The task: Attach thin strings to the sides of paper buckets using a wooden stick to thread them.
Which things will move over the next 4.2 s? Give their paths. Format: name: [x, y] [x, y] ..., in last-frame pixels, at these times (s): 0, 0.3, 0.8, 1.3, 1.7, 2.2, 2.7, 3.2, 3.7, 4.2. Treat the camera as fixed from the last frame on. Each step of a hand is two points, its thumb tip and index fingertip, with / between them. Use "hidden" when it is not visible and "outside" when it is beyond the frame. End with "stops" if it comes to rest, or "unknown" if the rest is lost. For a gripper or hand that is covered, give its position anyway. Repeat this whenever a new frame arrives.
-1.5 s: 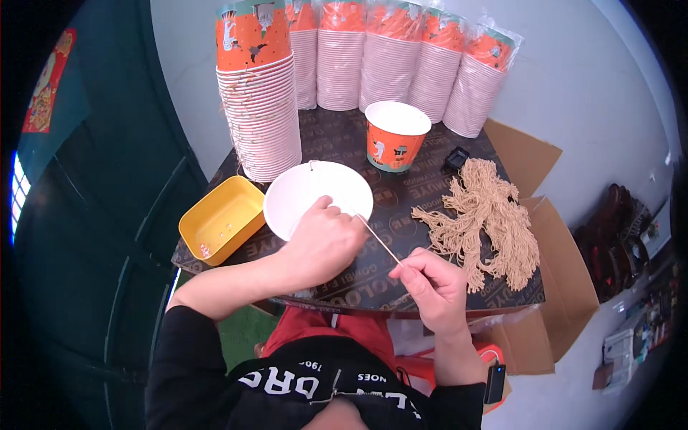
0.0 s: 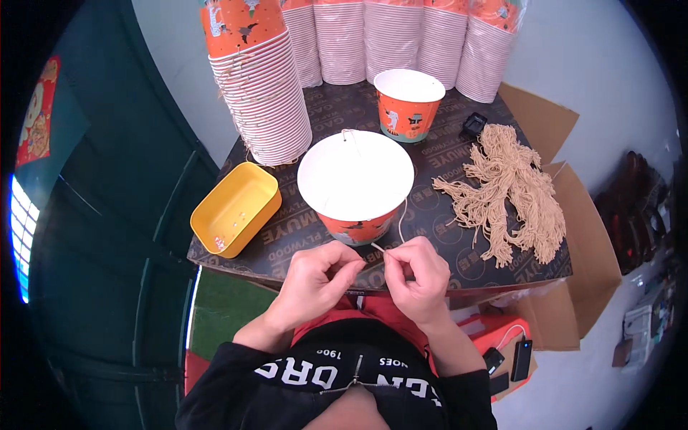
thin beige string: [404, 213] [406, 206] [406, 194] [401, 186] [399, 172] [401, 191] [391, 189] [390, 190] [397, 207] [393, 194]
left hand: [358, 267]/[357, 265] [349, 265]/[347, 264] [340, 264]/[338, 264] [351, 203]/[378, 193] [373, 213]/[369, 216] [392, 202]/[381, 209] [394, 214]/[395, 213] [395, 213]/[392, 212] [392, 212]/[387, 208] [388, 218]/[387, 208]
right hand: [386, 258]/[390, 258] [382, 246]/[387, 251] [378, 234]/[382, 240] [376, 227]/[382, 233] [388, 221]/[392, 220] [405, 219]/[407, 215] [409, 192]/[400, 178] [410, 212]/[411, 201] [406, 214]/[409, 210] [405, 205]/[403, 198]

